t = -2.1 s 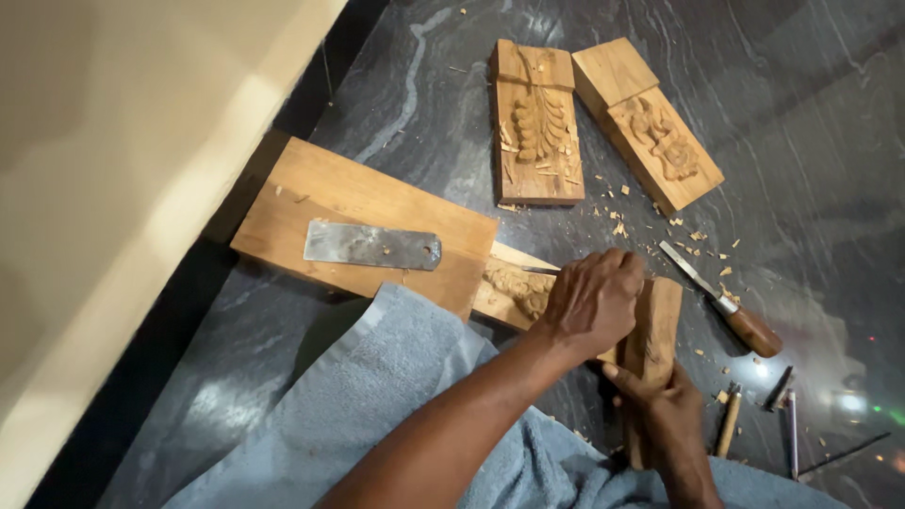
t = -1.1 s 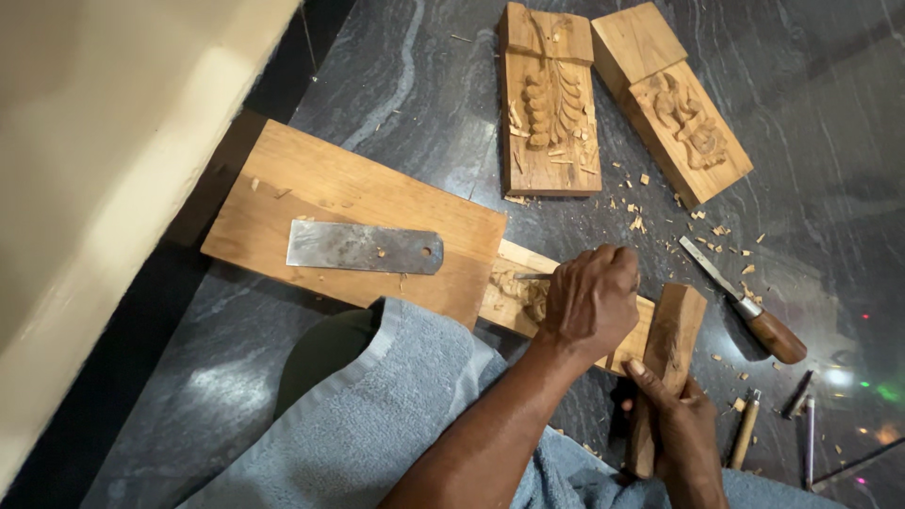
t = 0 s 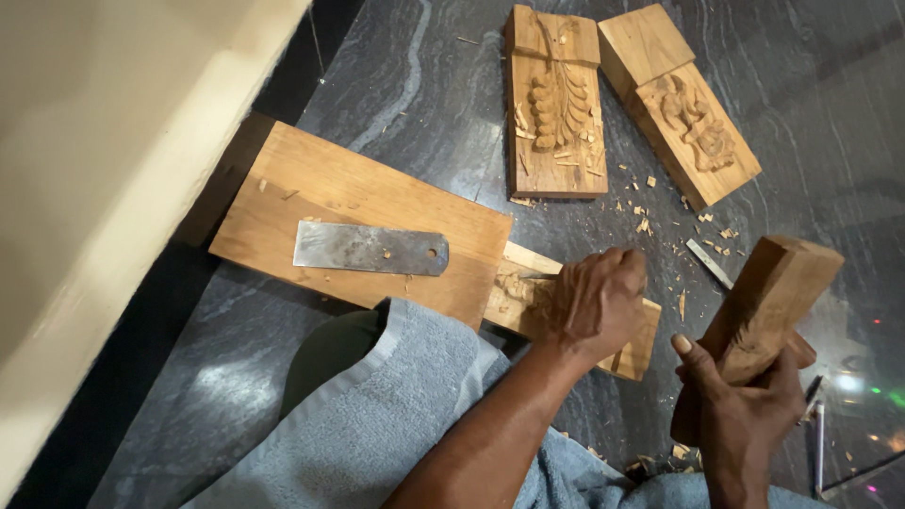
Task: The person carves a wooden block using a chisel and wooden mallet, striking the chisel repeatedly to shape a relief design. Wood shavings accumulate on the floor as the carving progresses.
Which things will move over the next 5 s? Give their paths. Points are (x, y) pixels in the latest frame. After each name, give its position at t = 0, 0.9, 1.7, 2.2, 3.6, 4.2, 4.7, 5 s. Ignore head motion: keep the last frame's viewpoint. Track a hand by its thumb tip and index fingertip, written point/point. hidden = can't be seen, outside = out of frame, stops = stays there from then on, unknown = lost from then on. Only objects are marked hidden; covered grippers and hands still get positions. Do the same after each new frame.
wooden block mallet: (756, 325) (729, 326) (672, 322) (676, 326) (678, 320) (711, 323) (698, 316) (701, 320)
right hand: (684, 342)/(729, 335) (664, 343)/(714, 330) (629, 357)/(692, 320) (630, 354)/(689, 322) (629, 350)/(703, 312) (647, 343)/(729, 313) (639, 345)/(713, 317) (640, 344)/(716, 312)

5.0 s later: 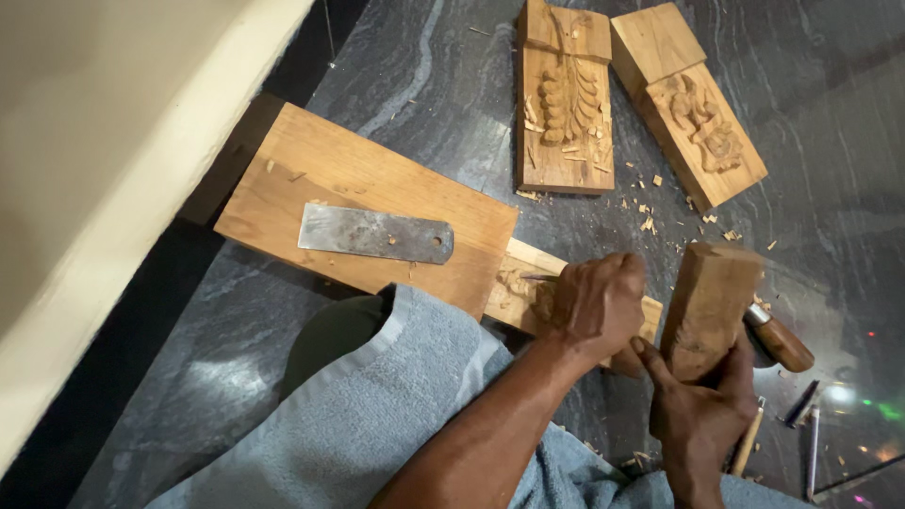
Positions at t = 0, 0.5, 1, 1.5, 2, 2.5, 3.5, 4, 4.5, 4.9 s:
small wooden-handled carving chisel: (549, 277) (629, 244) (483, 174) (552, 273) (548, 275) stops
wooden block mallet: (706, 322) (697, 325) (660, 332) (678, 337) (678, 336) (677, 335) (682, 338) (736, 332) (687, 292) (742, 275)
left hand: (624, 282)/(625, 287) (633, 245)/(632, 240) (505, 158)/(497, 128) (626, 288)/(638, 265) (637, 286)/(633, 268) (630, 286)/(624, 273) (633, 293)/(628, 280) (629, 290)/(626, 286) (627, 295)/(624, 278) (629, 271)/(623, 269)
right hand: (644, 344)/(720, 314) (642, 349)/(694, 319) (615, 357)/(651, 334) (630, 362)/(666, 338) (628, 363)/(667, 348) (624, 360)/(666, 346) (628, 363)/(668, 348) (667, 362)/(735, 337) (649, 341)/(727, 281) (672, 315)/(773, 271)

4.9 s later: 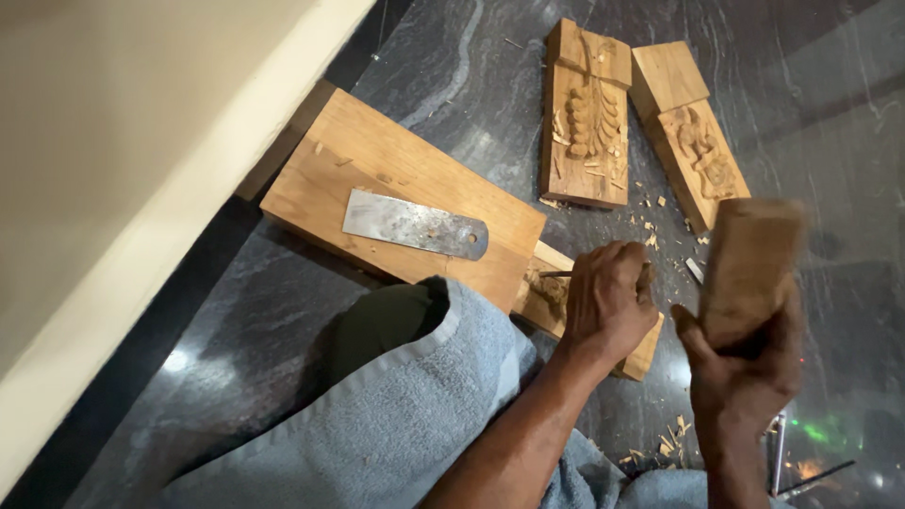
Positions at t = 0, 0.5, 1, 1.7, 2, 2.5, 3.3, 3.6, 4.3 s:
small wooden-handled carving chisel: (564, 274) (562, 276) (572, 280) (563, 281) (564, 283) (561, 282) (593, 283) (563, 287) (563, 283)
wooden block mallet: (745, 283) (727, 282) (727, 367) (715, 363) (696, 327) (703, 318) (766, 333) (728, 358) (724, 355)
left hand: (642, 274)/(639, 271) (636, 277)/(638, 272) (645, 292)/(651, 293) (635, 294)/(638, 282) (635, 301)/(639, 283) (638, 300)/(639, 286) (659, 312)/(665, 310) (636, 296)/(637, 291) (633, 290)/(636, 288)
right hand: (679, 315)/(774, 280) (672, 313)/(760, 271) (668, 386)/(732, 371) (660, 386)/(734, 361) (653, 363)/(734, 320) (653, 346)/(733, 319) (691, 352)/(770, 340) (668, 378)/(752, 357) (664, 377)/(747, 352)

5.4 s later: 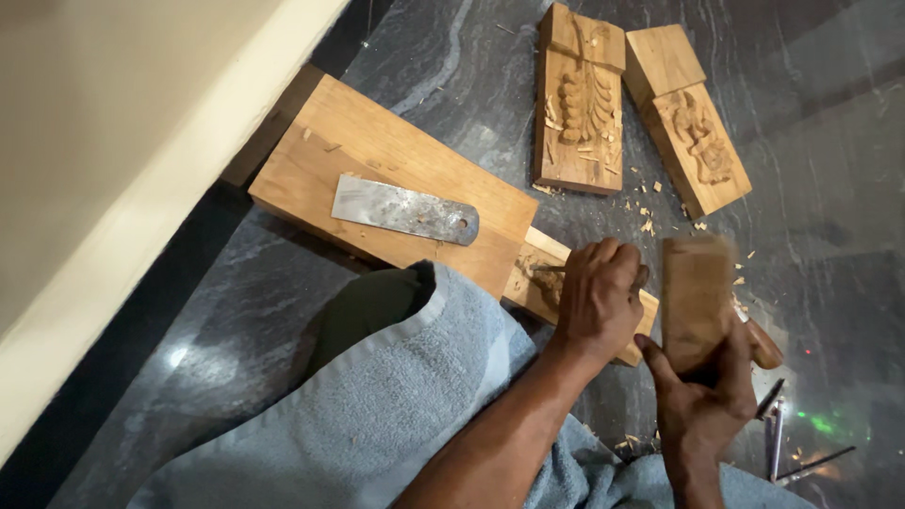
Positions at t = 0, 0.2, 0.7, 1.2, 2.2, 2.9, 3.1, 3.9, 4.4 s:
small wooden-handled carving chisel: (559, 269) (558, 269) (554, 268) (549, 269) (548, 270) (547, 270) (549, 270) (544, 272) (494, 202)
wooden block mallet: (696, 311) (686, 308) (692, 317) (696, 329) (726, 345) (733, 350) (697, 347) (658, 340) (696, 341)
left hand: (636, 271)/(629, 273) (629, 276)/(630, 272) (629, 283)/(628, 275) (631, 288)/(622, 283) (625, 288)/(620, 285) (625, 287)/(618, 286) (624, 296)/(618, 288) (614, 297)/(621, 286) (510, 163)/(498, 150)
right hand: (644, 342)/(730, 312) (639, 342)/(721, 306) (640, 350)/(736, 321) (639, 355)/(740, 328) (641, 358)/(711, 372) (644, 361)/(730, 365) (634, 361)/(715, 358) (618, 359)/(693, 352) (637, 362)/(682, 360)

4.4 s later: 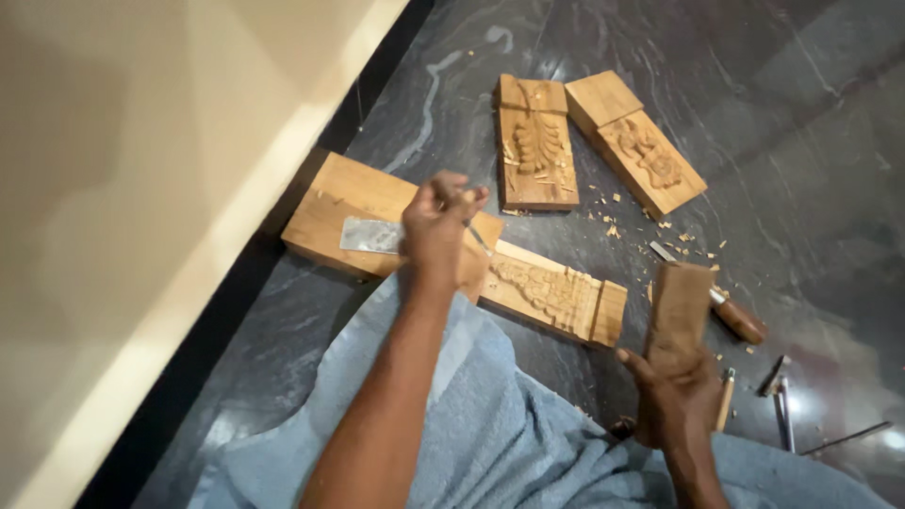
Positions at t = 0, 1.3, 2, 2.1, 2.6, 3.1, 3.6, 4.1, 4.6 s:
small wooden-handled carving chisel: (464, 221) (488, 240) (515, 239) (512, 227) (493, 225) (502, 231) (496, 232) (495, 234) (488, 220)
wooden block mallet: (677, 327) (633, 301) (628, 300) (626, 300) (630, 301) (635, 302) (637, 301) (636, 301) (677, 249)
left hand: (470, 187)/(461, 180) (503, 238)/(501, 229) (532, 257)/(531, 257) (530, 241)/(529, 248) (506, 238)/(509, 233) (513, 246)/(508, 244) (503, 241)/(500, 242) (506, 248)/(500, 246) (510, 238)/(509, 238)
right hand: (625, 353)/(670, 347) (594, 335)/(644, 321) (592, 331)/(644, 316) (591, 333)/(642, 317) (595, 334)/(641, 318) (599, 333)/(643, 317) (601, 333)/(640, 316) (602, 332)/(636, 315) (631, 297)/(690, 274)

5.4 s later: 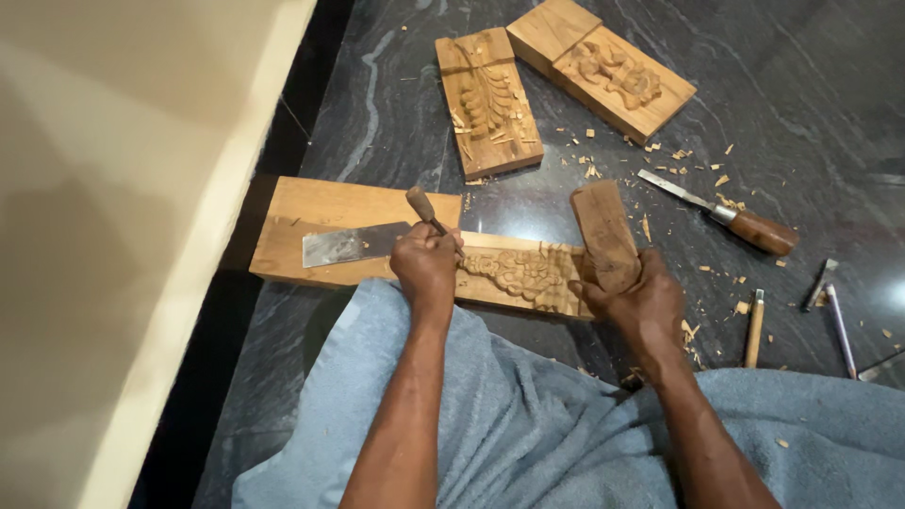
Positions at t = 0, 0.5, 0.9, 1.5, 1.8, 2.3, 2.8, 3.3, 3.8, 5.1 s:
wooden block mallet: (608, 245) (600, 249) (604, 222) (460, 132) (462, 127) (443, 146) (454, 134) (619, 234) (601, 214) (452, 159)
left hand: (451, 235)/(453, 234) (458, 234)/(451, 236) (457, 235)/(451, 238) (453, 235)/(449, 240) (454, 237)/(452, 243) (456, 239)/(449, 244) (456, 236)/(451, 240) (455, 245)/(455, 244) (462, 247)/(453, 248) (463, 250)/(457, 250)
right hand: (575, 286)/(625, 262) (579, 287)/(621, 261) (574, 266)/(623, 230) (484, 146)/(454, 101) (492, 162)/(463, 97) (476, 156)/(437, 116) (493, 152)/(469, 101) (599, 279)/(646, 231) (579, 264)/(629, 206) (483, 168)/(460, 134)

